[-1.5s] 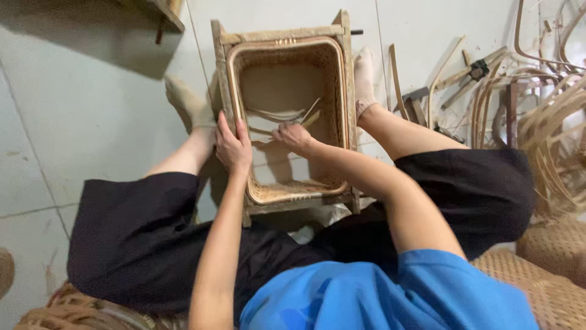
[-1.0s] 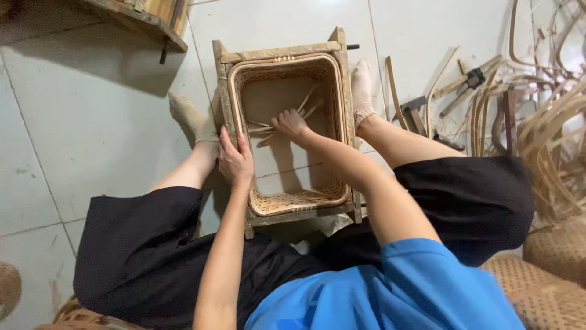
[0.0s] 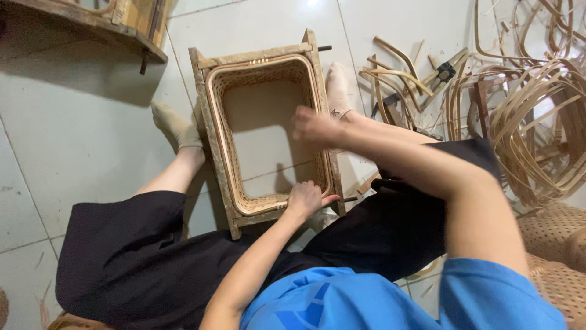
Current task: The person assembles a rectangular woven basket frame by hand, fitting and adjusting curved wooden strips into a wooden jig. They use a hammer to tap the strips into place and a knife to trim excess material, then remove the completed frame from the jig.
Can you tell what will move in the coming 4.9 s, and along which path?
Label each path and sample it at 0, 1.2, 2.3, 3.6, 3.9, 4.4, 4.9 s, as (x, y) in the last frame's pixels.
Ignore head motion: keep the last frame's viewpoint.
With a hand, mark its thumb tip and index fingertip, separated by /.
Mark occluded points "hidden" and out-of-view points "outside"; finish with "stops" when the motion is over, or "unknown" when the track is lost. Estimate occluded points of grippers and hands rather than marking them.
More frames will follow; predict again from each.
wooden jig: (268, 136) (268, 136) (264, 121) (233, 80) stops
rectangular woven basket frame: (268, 134) (268, 134) (265, 120) (230, 76) stops
single bamboo strip: hidden (302, 122) (396, 64) stops
metal socket wrench: hidden hidden hidden (423, 134) (423, 134) (423, 134) (392, 127)
left hand: (338, 199)/(311, 196) (256, 155)/(246, 137) (234, 175)/(217, 162) (160, 183)/(151, 158) (199, 185)/(193, 174) (204, 172)/(203, 163) (200, 173)/(200, 165)
right hand: (317, 134)/(299, 129) (293, 198)/(301, 193) (330, 135)/(322, 138) (343, 173)/(346, 169) (328, 186)/(329, 181) (392, 116)/(394, 113) (386, 131)/(388, 127)

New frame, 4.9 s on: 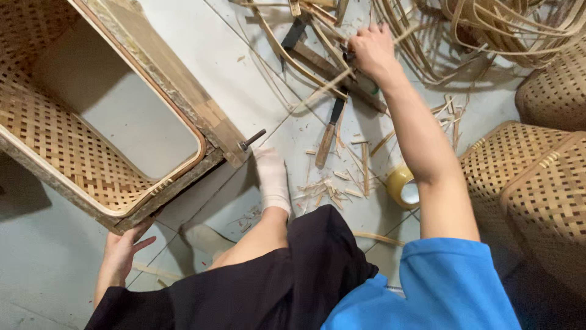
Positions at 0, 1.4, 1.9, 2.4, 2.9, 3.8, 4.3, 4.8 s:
wooden jig: (105, 101) (147, 109) (171, 108) (171, 114) (191, 136) (185, 140) (184, 140) (188, 126)
rectangular woven basket frame: (92, 101) (139, 107) (167, 106) (163, 114) (186, 132) (182, 139) (182, 139) (186, 130)
metal socket wrench: (351, 55) hidden hidden (321, 130) outside outside stops
left hand: (140, 225)/(141, 212) (191, 231)/(191, 226) (212, 232)/(211, 228) (216, 236)/(216, 237) (13, 76)/(40, 88) (35, 86)/(59, 95) (34, 86)/(55, 93) (33, 85)/(54, 97)
right hand: (354, 56)/(353, 50) (287, 146)/(283, 139) (318, 157)/(321, 152) (313, 140)/(307, 137) outside outside outside outside

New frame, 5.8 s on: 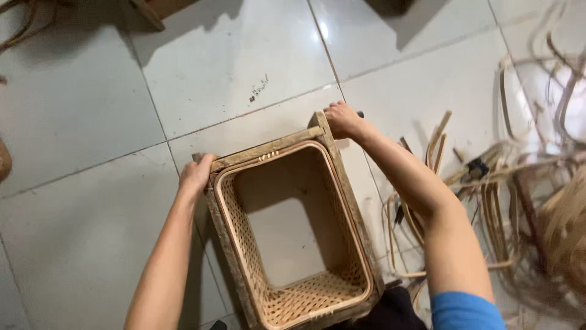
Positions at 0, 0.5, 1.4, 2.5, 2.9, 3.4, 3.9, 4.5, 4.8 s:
wooden jig: (291, 231) (296, 221) (292, 225) (284, 221) (283, 214) (279, 214) (288, 213) stops
rectangular woven basket frame: (293, 235) (298, 224) (292, 227) (283, 226) (281, 219) (277, 217) (286, 218) stops
metal socket wrench: (351, 116) (350, 104) hidden (335, 112) (356, 101) (351, 98) (358, 99) (360, 99) (353, 104)
left hand: (212, 155)/(210, 169) (212, 153)/(211, 169) (205, 152)/(194, 154) (202, 147)/(188, 144) (209, 147)/(192, 144) (207, 150)/(187, 146) (216, 148)/(191, 144) (213, 147)/(192, 143) (210, 144)/(191, 140)
right hand: (320, 131)/(320, 120) (317, 117)/(318, 106) (328, 113)/(325, 98) (335, 98)/(324, 92) (332, 98)/(326, 93) (329, 97)/(320, 90) (330, 102)/(325, 93) (334, 95)/(327, 83) (341, 93)/(326, 86)

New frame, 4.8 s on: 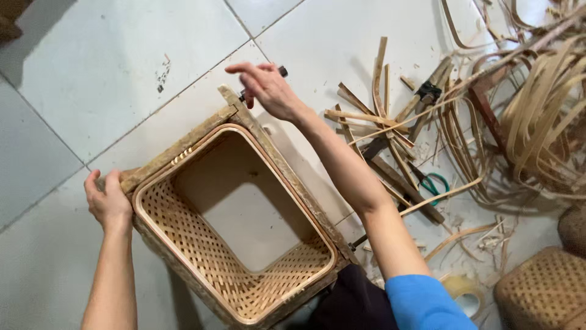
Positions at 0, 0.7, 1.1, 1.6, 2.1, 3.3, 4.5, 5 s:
wooden jig: (235, 220) (239, 221) (244, 226) (248, 222) (221, 203) (195, 184) (215, 180) (220, 176)
rectangular woven basket frame: (235, 225) (237, 221) (242, 226) (246, 222) (223, 204) (194, 178) (210, 177) (216, 176)
metal socket wrench: (266, 82) (127, 115) (161, 130) (157, 128) (373, 215) (352, 208) hidden hidden
left hand: (115, 169)/(95, 169) (111, 170)/(115, 167) (117, 168)/(125, 171) (121, 173)/(130, 176) outside/(254, 313) (223, 292)/(219, 287) (224, 291)/(219, 292) (225, 287)/(218, 291)
right hand: (245, 73)/(229, 66) (153, 111)/(142, 105) (170, 125)/(162, 119) (174, 127)/(156, 118) (373, 218)/(360, 206) (327, 208)/(323, 203) (337, 223)/(331, 213) (338, 224)/(332, 213)

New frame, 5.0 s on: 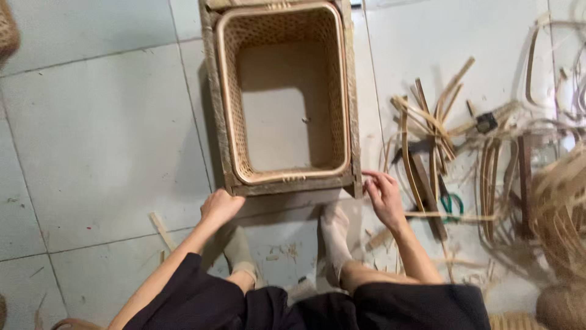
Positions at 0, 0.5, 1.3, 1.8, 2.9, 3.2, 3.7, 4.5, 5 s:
wooden jig: (284, 96) (274, 94) (269, 91) (267, 89) (278, 91) stops
rectangular woven basket frame: (284, 93) (278, 87) (271, 87) (271, 83) (279, 85) stops
wooden-handled hammer: (425, 183) (425, 183) (425, 183) (425, 183) (425, 183) (422, 159) (426, 156) (445, 182) (363, 216)
thin rectangular bamboo hoop: (440, 174) (440, 174) (440, 174) (440, 174) (440, 174) (440, 174) (455, 148) (423, 163) (423, 163)
left hand: (241, 193)/(230, 197) (242, 193)/(231, 196) (241, 198)/(227, 198) (241, 196)/(236, 187) (272, 190)/(269, 157) (287, 185)/(286, 157) (288, 181)/(285, 160) (292, 182)/(286, 161) (292, 182)/(286, 160)
right hand: (364, 182)/(362, 170) (369, 179)/(366, 169) (395, 179)/(389, 171) (368, 189)/(366, 166) (376, 186)/(382, 162) (417, 169)/(426, 159) (422, 165)/(430, 159) (444, 189)/(446, 183) (353, 213)/(355, 193)

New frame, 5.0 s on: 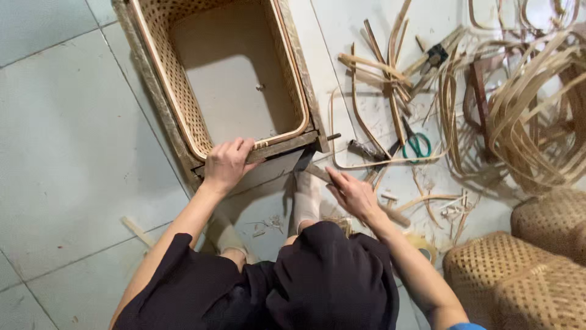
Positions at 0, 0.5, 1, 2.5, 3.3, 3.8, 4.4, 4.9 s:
rectangular woven basket frame: (220, 66) (220, 66) (220, 66) (220, 66) (220, 66) (220, 66) (219, 68) (218, 89)
wooden-handled hammer: (334, 182) (329, 191) (346, 189) (339, 193) stops
wooden-handled knife: (379, 167) (379, 167) (379, 167) (314, 8) outside outside (298, 44) (269, 174)
left hand: (261, 160)/(249, 139) (260, 159)/(250, 139) (256, 139)/(250, 135) (261, 146)/(256, 140) (261, 146)/(255, 140) (260, 144)/(254, 139) (231, 150)/(228, 137) (208, 168)/(211, 163)
right hand: (326, 182)/(326, 162) (328, 199)/(327, 179) (348, 199)/(353, 188) (318, 25)/outside (325, 14)/outside outside (321, 62)/(306, 41) (279, 182)/(260, 168)

